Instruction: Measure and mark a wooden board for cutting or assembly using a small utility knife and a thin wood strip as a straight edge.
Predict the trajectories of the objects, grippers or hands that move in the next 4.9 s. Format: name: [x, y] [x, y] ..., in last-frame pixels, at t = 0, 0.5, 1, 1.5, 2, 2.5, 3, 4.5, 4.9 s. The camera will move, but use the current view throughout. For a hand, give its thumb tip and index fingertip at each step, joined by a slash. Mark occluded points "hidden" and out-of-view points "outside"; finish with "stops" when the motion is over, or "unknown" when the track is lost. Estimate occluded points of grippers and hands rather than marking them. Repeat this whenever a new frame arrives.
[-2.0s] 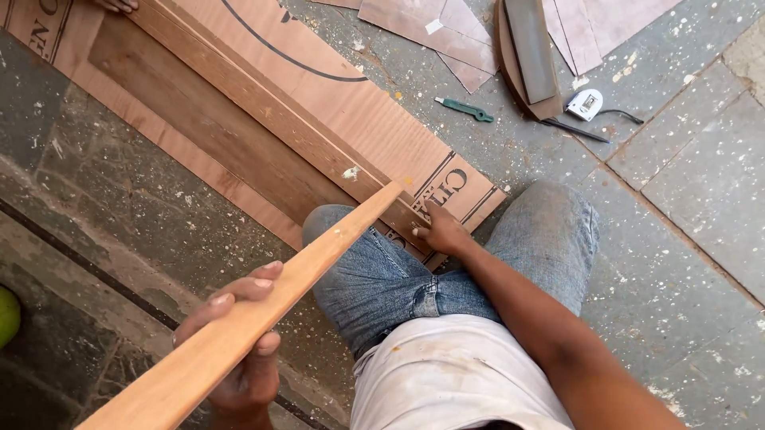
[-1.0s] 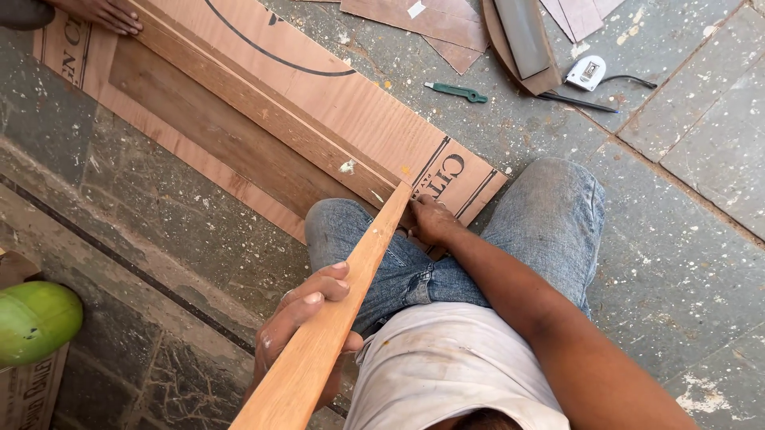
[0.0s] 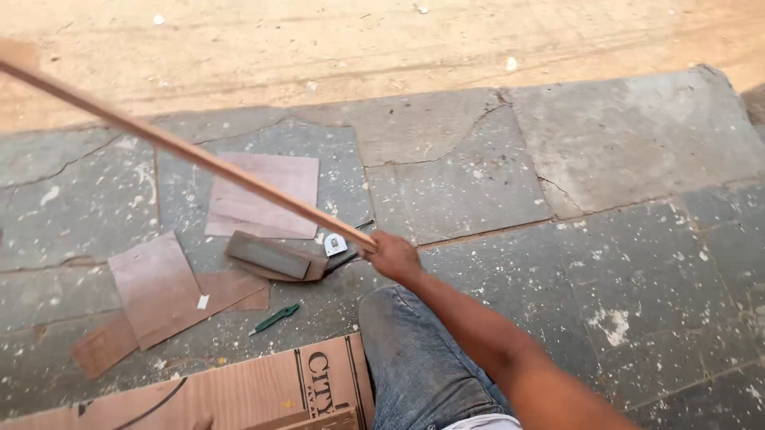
long light wooden batten: [191, 153] [373, 156] [361, 169] stops
green utility knife: [275, 319] [275, 319] [252, 296] [251, 303] outside outside outside [132, 403] [231, 386]
left hand: [264, 410]/[239, 391] [228, 426]/[201, 426] [235, 393]/[160, 409] [231, 404]/[161, 406] [245, 406]/[186, 402] [256, 394]/[199, 396] [255, 396]/[206, 391] [218, 394]/[154, 395] [217, 387]/[145, 394]
right hand: [363, 252]/[373, 248] [451, 255]/[469, 242] [303, 283]/[294, 270] [291, 285]/[286, 273] [48, 372]/[43, 364] outside outside [189, 377]/[162, 374] [280, 366]/[251, 359]

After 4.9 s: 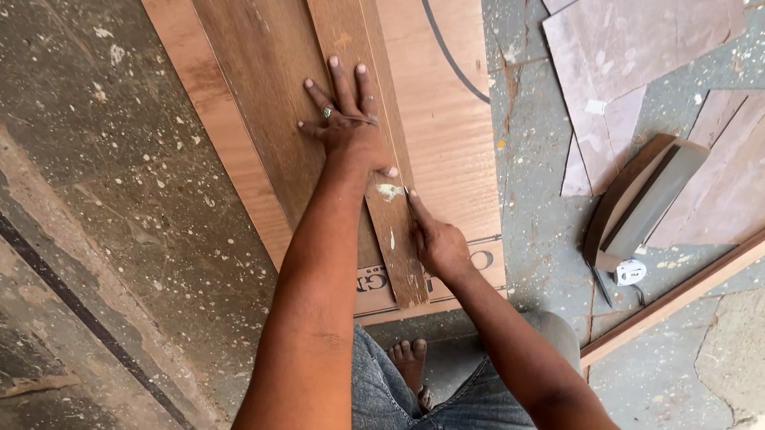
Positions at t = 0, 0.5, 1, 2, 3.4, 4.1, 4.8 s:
green utility knife: [411, 205] [439, 274] outside [359, 61] outside outside [388, 276]
left hand: [395, 176]/[358, 64] [387, 170]/[351, 62] [399, 219]/[363, 125] [382, 189]/[349, 86] [392, 199]/[359, 103] [365, 180]/[329, 88] [351, 168]/[319, 58]
right hand: [416, 227]/[417, 189] [444, 283]/[437, 251] outside [378, 98]/[368, 52] outside outside [395, 279]/[393, 257]

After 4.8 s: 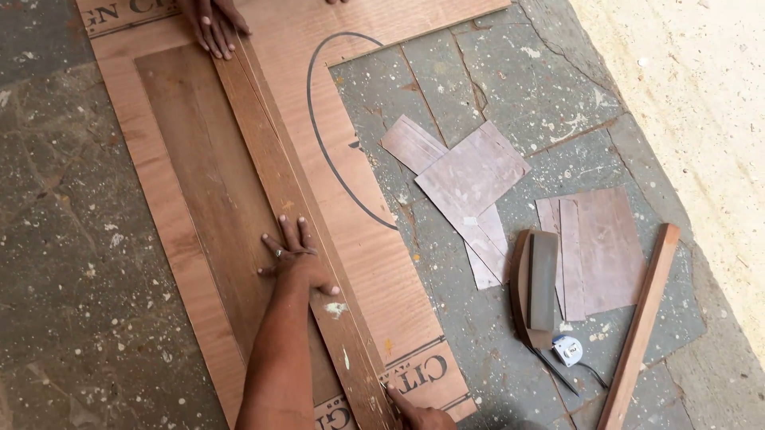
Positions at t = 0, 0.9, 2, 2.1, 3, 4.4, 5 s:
green utility knife: [392, 398] [465, 396] stops
paint-stained wooden straight edge plank: [281, 191] [265, 209] [219, 195] [218, 198] [225, 218] stops
thin laminate strip: hidden hidden [329, 223] [329, 219] [345, 215] [305, 177] [318, 180]
left hand: [336, 292]/[300, 218] [323, 361]/[284, 321] [327, 397]/[263, 375] [328, 400]/[264, 378] [331, 337]/[303, 256] [316, 326]/[312, 280] [316, 346]/[304, 272]
right hand: [403, 412]/[394, 384] [412, 391]/[416, 373] [385, 348]/[393, 346] [387, 350]/[398, 347] [366, 274]/[379, 268] [258, 96]/[273, 95] [348, 285]/[360, 278]

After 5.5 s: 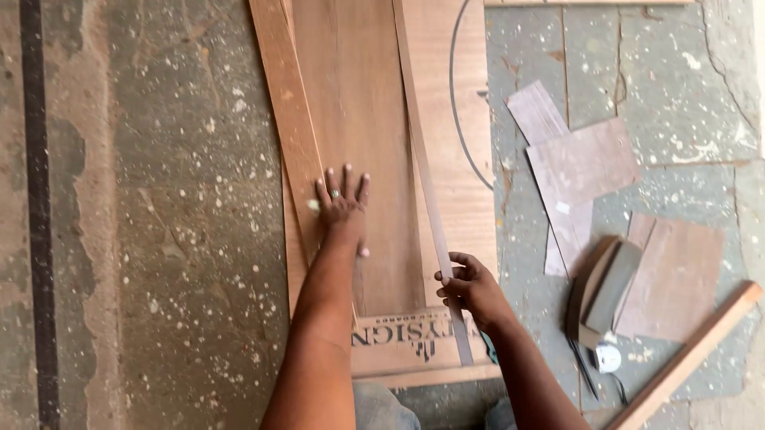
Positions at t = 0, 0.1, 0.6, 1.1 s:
thin laminate strip: [421, 155] [426, 158] [434, 207] [431, 179]
left hand: [361, 257]/[366, 175] [366, 254]/[364, 192] [364, 345]/[350, 318] [367, 385]/[355, 351]
right hand: [447, 277]/[448, 257] [448, 306]/[446, 288] [445, 330]/[443, 310] [434, 312]/[433, 311]

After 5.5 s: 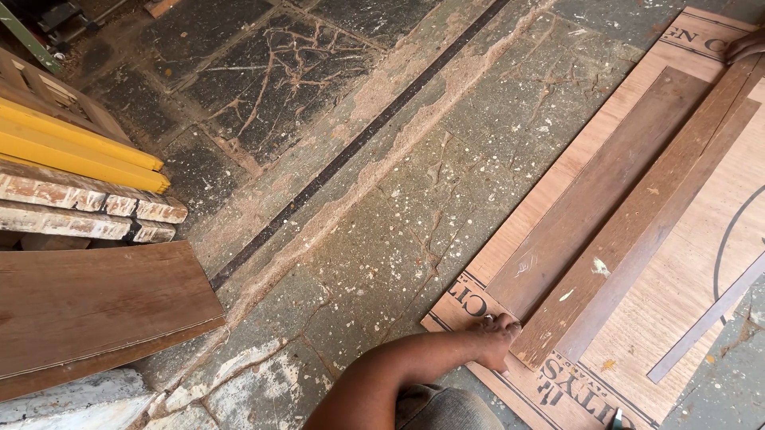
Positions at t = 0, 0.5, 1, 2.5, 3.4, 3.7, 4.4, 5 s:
green utility knife: [617, 419] [617, 419] hidden outside stops
paint-stained wooden straight edge plank: [646, 203] [650, 208] [654, 219] [622, 275] stops
thin laminate strip: [717, 311] [717, 311] [717, 311] [717, 311] [760, 295] [754, 289] [673, 291] [675, 292]
left hand: [502, 375]/[516, 323] [504, 379]/[520, 328] [499, 377]/[517, 329] [529, 397]/[542, 345] stops

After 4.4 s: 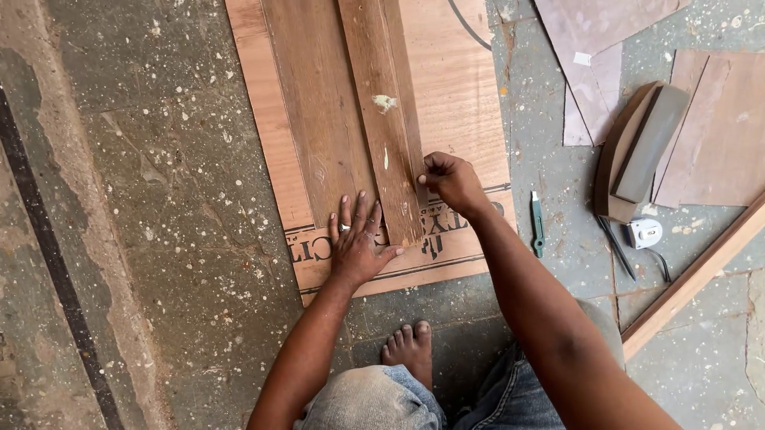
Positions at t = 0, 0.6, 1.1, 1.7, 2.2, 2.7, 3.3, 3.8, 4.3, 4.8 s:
thin laminate strip: [406, 84] [409, 82] [405, 66] [404, 64] [402, 65] [409, 91] [409, 78] [405, 45] [414, 10] [484, 10]
left hand: [402, 253]/[375, 203] [400, 253]/[375, 202] [400, 253]/[377, 202] [400, 255]/[375, 205] [400, 255]/[376, 204] [401, 254]/[376, 203] [399, 255]/[376, 203] [401, 252]/[384, 194] [405, 207]/[393, 113] [400, 196]/[394, 104]
right hand: [420, 178]/[425, 178] [419, 174]/[422, 170] [421, 175]/[423, 174] [421, 178]/[422, 177] [420, 177]/[422, 175] [422, 175]/[422, 173] [421, 176]/[421, 173] [421, 177]/[422, 173] [429, 177]/[430, 172] [494, 189]/[494, 186]

